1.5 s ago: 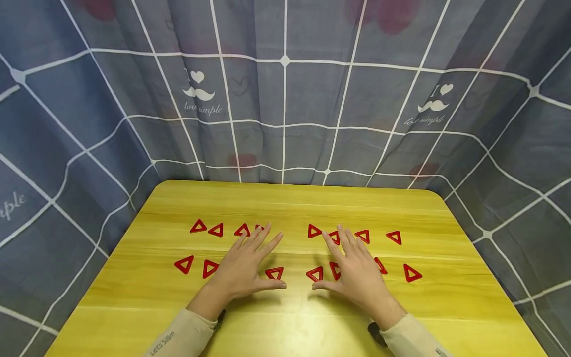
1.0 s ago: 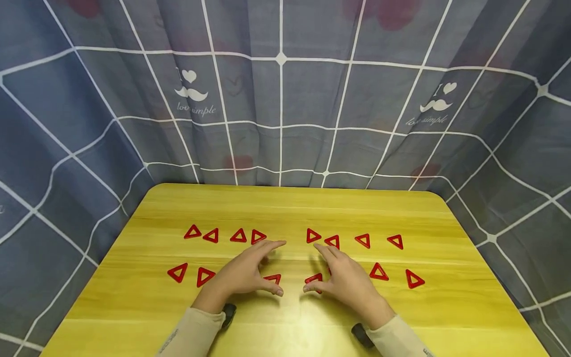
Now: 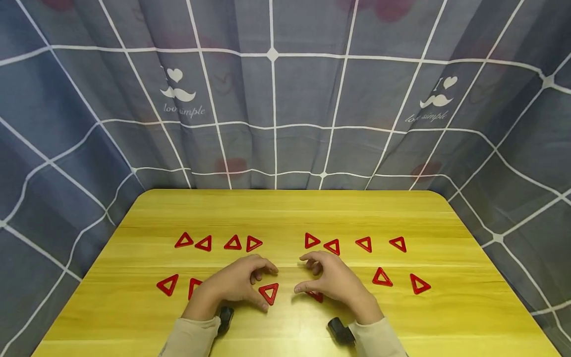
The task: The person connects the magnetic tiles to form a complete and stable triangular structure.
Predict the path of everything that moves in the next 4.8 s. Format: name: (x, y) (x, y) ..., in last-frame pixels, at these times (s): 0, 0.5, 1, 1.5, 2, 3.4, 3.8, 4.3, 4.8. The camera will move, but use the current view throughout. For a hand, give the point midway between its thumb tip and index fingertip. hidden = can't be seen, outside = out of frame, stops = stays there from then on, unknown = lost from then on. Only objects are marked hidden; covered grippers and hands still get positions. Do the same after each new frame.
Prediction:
red triangular magnetic tile: (269, 293) (269, 293) (269, 293) (270, 291) (275, 287) (286, 285) stops
red triangular magnetic tile: (316, 295) (316, 295) (316, 295) (316, 295) (314, 289) (310, 280) (305, 276) (294, 279) (294, 281)
left hand: (272, 293) (272, 294) (273, 294) (275, 294) (277, 289) (281, 288) stops
right hand: (295, 278) (300, 283) (304, 293) (305, 298) (305, 298) (303, 288) (298, 281) (289, 284) (288, 288)

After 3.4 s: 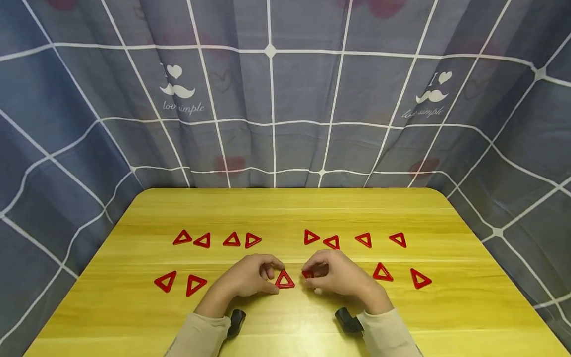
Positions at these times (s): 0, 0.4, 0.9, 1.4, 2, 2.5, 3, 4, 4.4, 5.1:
red triangular magnetic tile: (308, 274) (303, 270) (292, 273) stops
red triangular magnetic tile: (252, 239) (252, 239) (252, 239) (252, 239) (252, 239) (252, 239) (252, 238) (266, 247) (275, 265) (283, 274)
left hand: (280, 283) (281, 283) (283, 284) (280, 284) (280, 285) (266, 258) (254, 242) (268, 253) (278, 270) (281, 280)
right hand: (301, 283) (296, 276) (288, 279) stops

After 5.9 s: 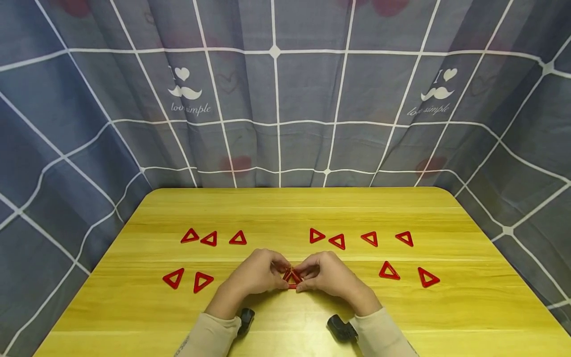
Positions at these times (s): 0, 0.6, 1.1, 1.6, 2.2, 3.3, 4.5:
red triangular magnetic tile: hidden hidden (342, 275) (342, 275) (341, 270) (330, 266) (303, 273)
right hand: (293, 284) (303, 274) (334, 275) (337, 281) (338, 279) (325, 273) (298, 281)

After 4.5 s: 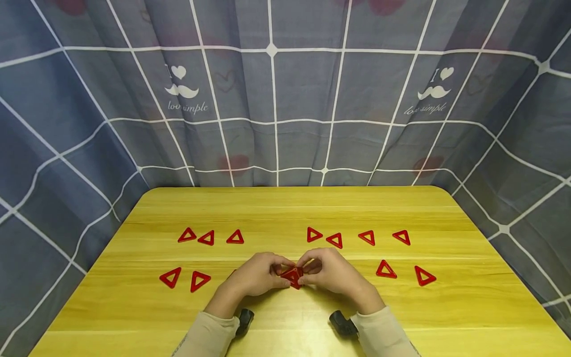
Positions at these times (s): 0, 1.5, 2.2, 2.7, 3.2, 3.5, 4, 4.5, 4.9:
red triangular magnetic tile: (292, 280) (298, 266) (302, 262) stops
red triangular magnetic tile: (295, 275) (300, 261) (304, 258) stops
red triangular magnetic tile: (288, 274) (296, 263) (299, 259) stops
red triangular magnetic tile: (300, 272) (301, 265) stops
red triangular magnetic tile: hidden (233, 281) (234, 281) (242, 277) (280, 280) (286, 287) stops
left hand: (292, 279) (236, 270) (230, 285) (238, 281) (276, 285) (283, 292) stops
right hand: (295, 279) (298, 264) (302, 259) (303, 259) (302, 259) (302, 260) (302, 258) (312, 257) (343, 254)

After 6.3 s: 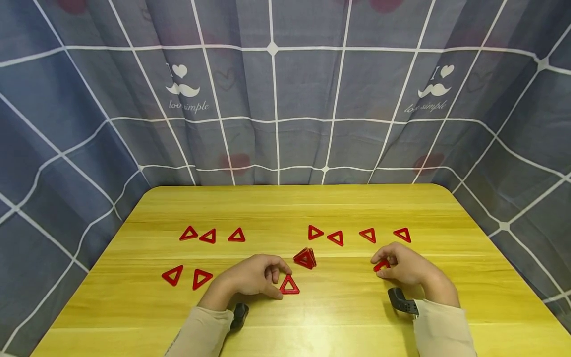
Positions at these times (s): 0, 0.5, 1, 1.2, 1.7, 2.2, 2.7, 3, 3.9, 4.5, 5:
red triangular magnetic tile: (382, 266) (379, 267) (374, 265) (367, 262) (350, 263) (329, 268) (319, 272) (316, 273) (298, 277) stops
right hand: (375, 273) (374, 276) (368, 273) (362, 270) (344, 266) (323, 274) (315, 279) (310, 282) (294, 285) (292, 290) (293, 291)

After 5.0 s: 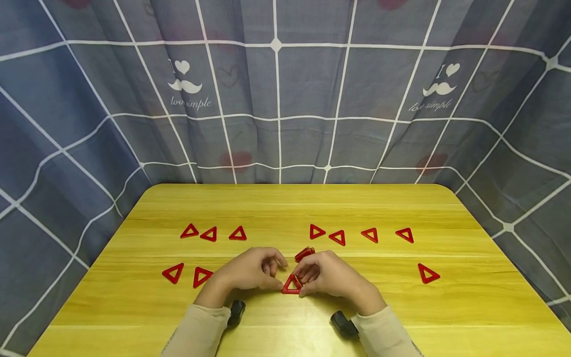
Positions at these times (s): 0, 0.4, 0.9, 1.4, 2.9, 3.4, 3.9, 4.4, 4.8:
red triangular magnetic tile: (238, 234) (238, 234) (238, 234) (240, 233) (270, 255) (285, 274) (288, 279) stops
left hand: (281, 279) (256, 250) (243, 240) (240, 236) (269, 261) (282, 281) (284, 284) stops

